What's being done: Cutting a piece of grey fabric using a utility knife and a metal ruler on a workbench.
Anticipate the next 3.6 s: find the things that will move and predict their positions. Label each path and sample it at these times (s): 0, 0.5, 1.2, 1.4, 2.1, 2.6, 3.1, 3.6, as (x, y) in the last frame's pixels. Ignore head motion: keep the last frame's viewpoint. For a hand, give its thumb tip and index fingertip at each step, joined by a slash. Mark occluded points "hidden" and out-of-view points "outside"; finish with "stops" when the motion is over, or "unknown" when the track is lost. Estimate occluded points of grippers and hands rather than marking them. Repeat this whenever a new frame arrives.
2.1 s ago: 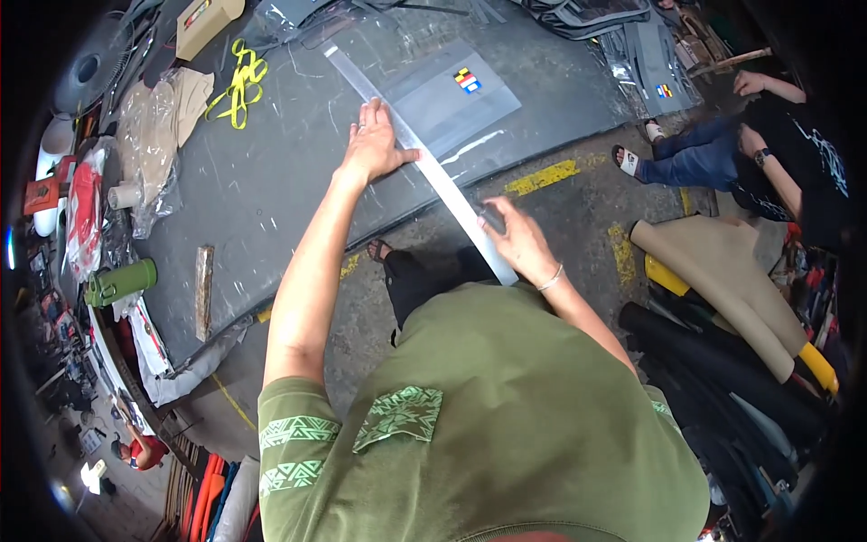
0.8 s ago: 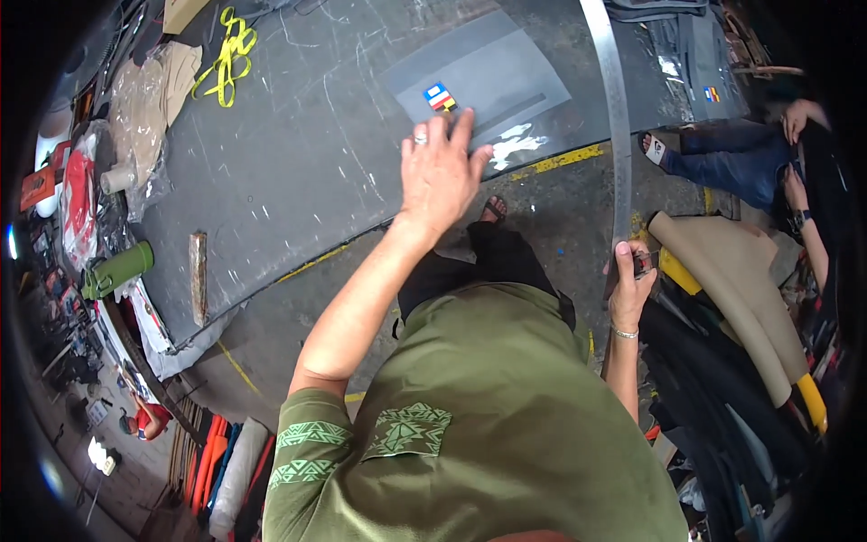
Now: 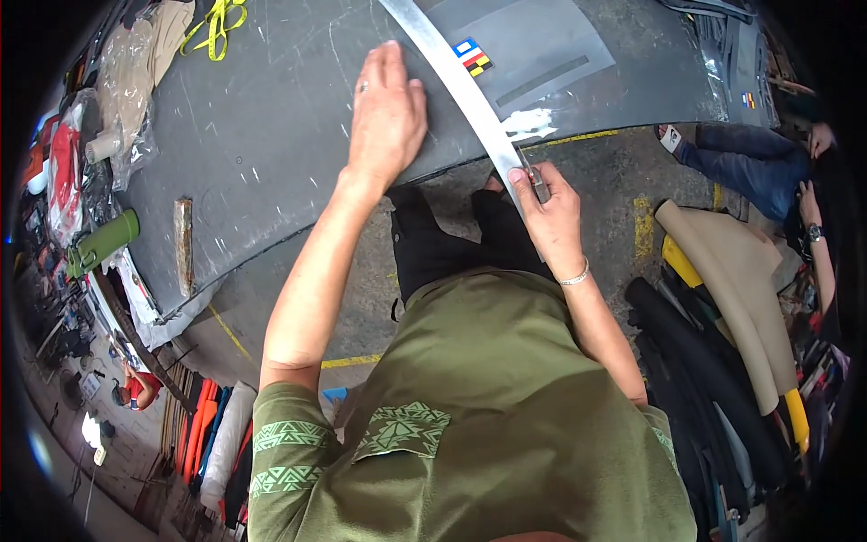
utility knife: (535, 179) (532, 167) (542, 163) (543, 161) (539, 163) (541, 163) (542, 164) (548, 169)
left hand: (428, 81)/(403, 43) (457, 87)/(411, 30) (447, 93)/(416, 26) (456, 91)/(413, 28) (457, 107)/(410, 29) unknown
right hand: (515, 174)/(530, 178) (514, 165)/(530, 169) (518, 152)/(534, 167) (520, 152)/(533, 166) (515, 155)/(525, 164) (515, 153)/(525, 164) (516, 153)/(527, 165) (521, 155)/(535, 171)

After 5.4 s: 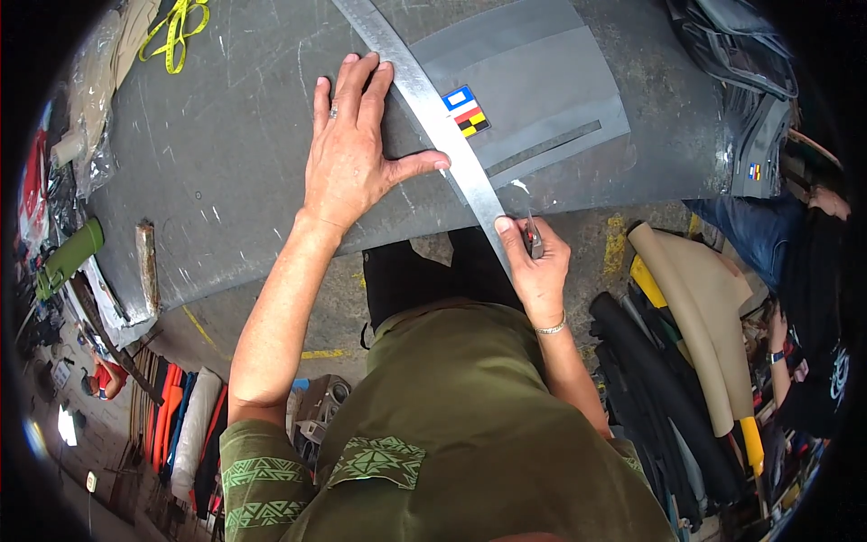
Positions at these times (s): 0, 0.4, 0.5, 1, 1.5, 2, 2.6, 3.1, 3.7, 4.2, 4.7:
long metal ruler: (448, 140) (447, 140) (448, 141) (455, 136) (457, 145) (452, 156) (465, 156) (463, 150) (446, 128) stops
utility knife: (534, 236) (533, 236) (534, 237) (533, 220) (531, 200) (530, 188) (534, 190) (533, 192) (532, 216) stops
right hand: (505, 221)/(514, 235) (504, 219)/(514, 235) (504, 219)/(514, 235) (509, 211)/(518, 222) (503, 202)/(513, 221) (497, 204)/(497, 210) (505, 202)/(508, 215) (507, 204)/(515, 217) (507, 212)/(518, 229) stops

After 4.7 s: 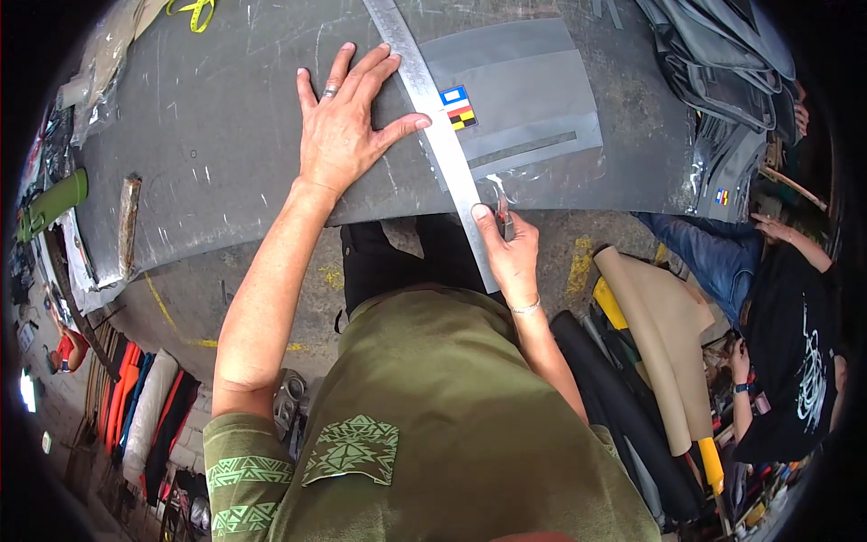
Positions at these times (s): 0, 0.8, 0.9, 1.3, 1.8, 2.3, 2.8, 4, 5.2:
utility knife: (505, 217) (505, 210) (505, 210) (501, 202) (497, 203) (581, 238) (465, 94) (454, 94) (454, 88)
left hand: (432, 129)/(401, 61) (402, 92)/(402, 57) (394, 92)/(403, 61) (432, 103)/(399, 51) (436, 108)/(416, 56) (445, 126)/(420, 67) (446, 133)/(424, 71) (448, 134)/(423, 72) (451, 128)/(428, 66)
right hand: (481, 209)/(488, 226) (480, 206)/(489, 229) (481, 206)/(489, 226) (480, 198)/(488, 217) (477, 200)/(483, 210) (562, 239)/(584, 218) (478, 121)/(477, 71) (472, 128)/(465, 82) (476, 122)/(464, 77)

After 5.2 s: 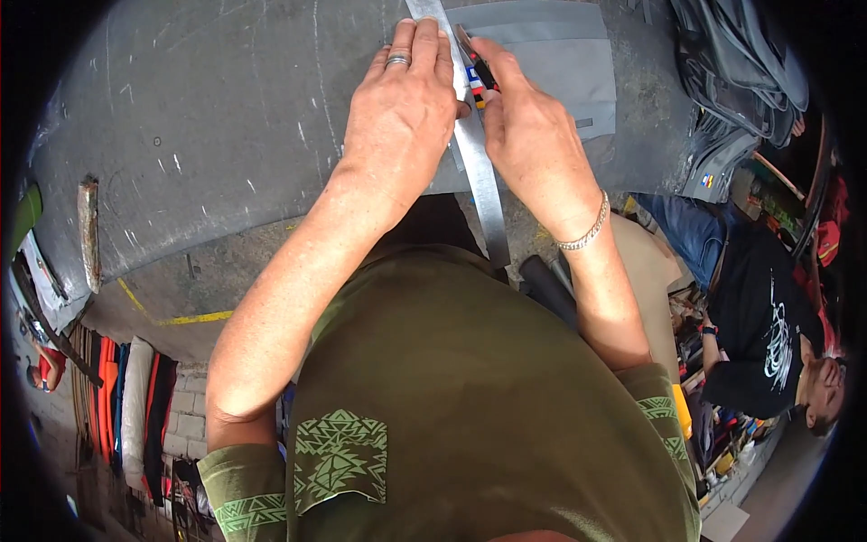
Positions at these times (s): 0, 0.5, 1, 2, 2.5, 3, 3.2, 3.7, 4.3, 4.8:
long metal ruler: (462, 103) (472, 120) (471, 115) (468, 111) (467, 109) (467, 109) (466, 108) (465, 110) (468, 82) (457, 50)
utility knife: (478, 62) (727, 76) (604, 64) (454, 7) (451, 8) (449, 7) (447, 6) (448, 10) outside (479, 212)
right hand: (500, 103)/(491, 52) (737, 119)/(693, 35) unknown

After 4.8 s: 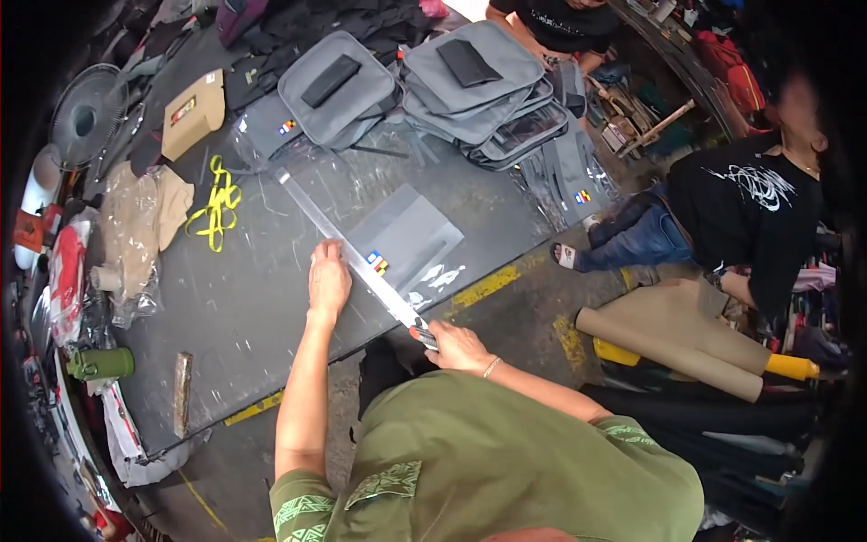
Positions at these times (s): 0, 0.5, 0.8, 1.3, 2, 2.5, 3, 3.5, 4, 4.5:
long metal ruler: (355, 257) (388, 190) (376, 195) stops
utility knife: (424, 337) (454, 193) (474, 191) (474, 191) (474, 191) (474, 191) (474, 191) hidden hidden hidden
grey fabric panel with colourful patch: (404, 241) (413, 254) (405, 265) (385, 285) (347, 282) (323, 283) (322, 272) (338, 240) (375, 259) (410, 273)
left hand: (352, 267)/(340, 247) (354, 262)/(343, 239) (346, 257)/(339, 245) (347, 264)/(344, 238) (314, 273)/(304, 249) (289, 272)/(279, 259) (280, 264)/(268, 240) (200, 234)/(270, 206) (297, 222)/(293, 133) (351, 237)/(335, 145)
right hand: (432, 354)/(441, 335) (461, 205)/(467, 181) (383, 257)/(376, 237) (363, 265)/(356, 250) (452, 167)/(451, 167) (338, 190)/(357, 168) (368, 233)/(378, 231) (356, 163)/(364, 163) (367, 175)/(378, 174) (418, 163)/(430, 176)

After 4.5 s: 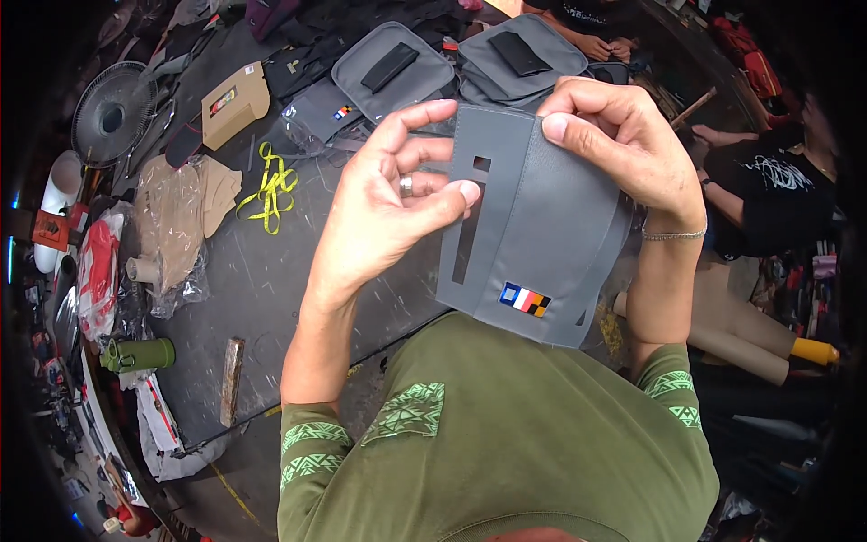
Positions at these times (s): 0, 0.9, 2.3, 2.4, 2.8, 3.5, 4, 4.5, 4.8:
utility knife: hidden hidden (531, 193) (536, 197) (515, 189) (432, 233) (424, 239) stops
grey fabric panel with colourful patch: (531, 224) (531, 226) (450, 244) (452, 244) (451, 247) (443, 255) stops
left hand: (484, 188)/(452, 109) (487, 182)/(462, 112) (410, 224)/(405, 219) (410, 224)/(406, 221) (409, 222)/(403, 220) (402, 224)/(397, 220) stops
right hand: (550, 127)/(550, 140) (545, 139)/(539, 146) (528, 169)/(546, 171) (533, 179)/(549, 172) (502, 202)/(526, 182) (430, 244)/(438, 226) (434, 254)/(430, 230) (427, 251)/(425, 227) (425, 248)/(425, 224)

